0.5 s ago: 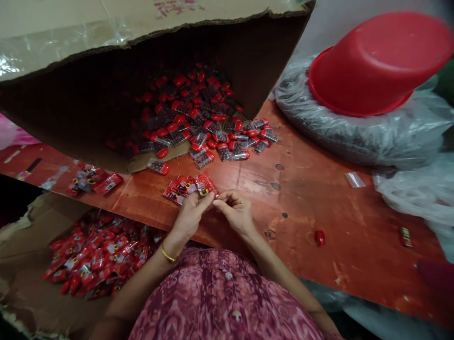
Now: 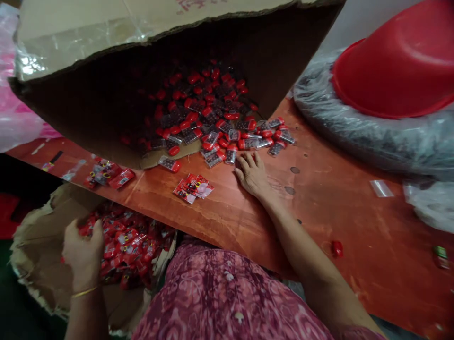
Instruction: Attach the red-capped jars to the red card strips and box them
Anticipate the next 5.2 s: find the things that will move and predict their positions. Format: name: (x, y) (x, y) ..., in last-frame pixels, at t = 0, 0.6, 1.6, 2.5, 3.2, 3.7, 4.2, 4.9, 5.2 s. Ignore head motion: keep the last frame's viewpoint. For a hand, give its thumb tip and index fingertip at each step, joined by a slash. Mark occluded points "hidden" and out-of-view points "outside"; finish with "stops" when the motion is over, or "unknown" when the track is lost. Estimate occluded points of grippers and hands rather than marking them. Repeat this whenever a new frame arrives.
red-capped clear jar: (245, 155) hidden (243, 179) (243, 179) (248, 189) (243, 205) (233, 197) (225, 212) (214, 217)
red printed label sleeve: hidden (194, 183) (211, 178) (215, 181) (219, 186) (223, 190) (222, 186) (220, 205) (208, 211)
left hand: (100, 215)/(95, 211) (194, 183)/(196, 182) (213, 183)/(210, 189) (214, 181)/(208, 194) (219, 179)/(213, 187) (225, 186)/(220, 196) (232, 191)/(224, 187) (236, 212)/(227, 208) (226, 220)/(221, 216)
right hand: (234, 168)/(235, 157) (233, 192)/(230, 184) (220, 178)/(221, 191) (225, 181)/(221, 197) (255, 192)/(255, 192) (249, 203)/(248, 201) (240, 200)/(240, 196) (233, 219)/(234, 211) (229, 225)/(229, 218)

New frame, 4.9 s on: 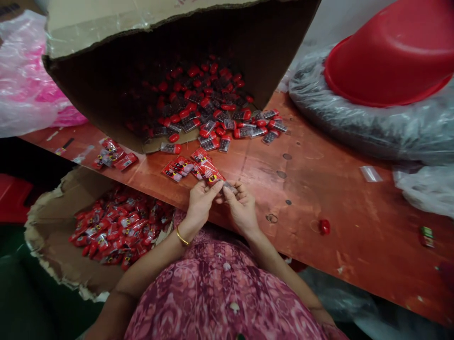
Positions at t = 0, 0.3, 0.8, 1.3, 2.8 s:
red-capped clear jar: (216, 181) (206, 186) (148, 200) (115, 230) hidden
red printed label sleeve: (212, 176) (201, 181) (148, 200) (115, 230) hidden
left hand: (226, 182)/(219, 183) (216, 188)/(213, 188) (164, 203)/(162, 200) unknown
right hand: (224, 188)/(226, 186) (221, 196)/(221, 192) (223, 198)/(224, 198) (218, 200)/(220, 199) (216, 200)/(214, 202)

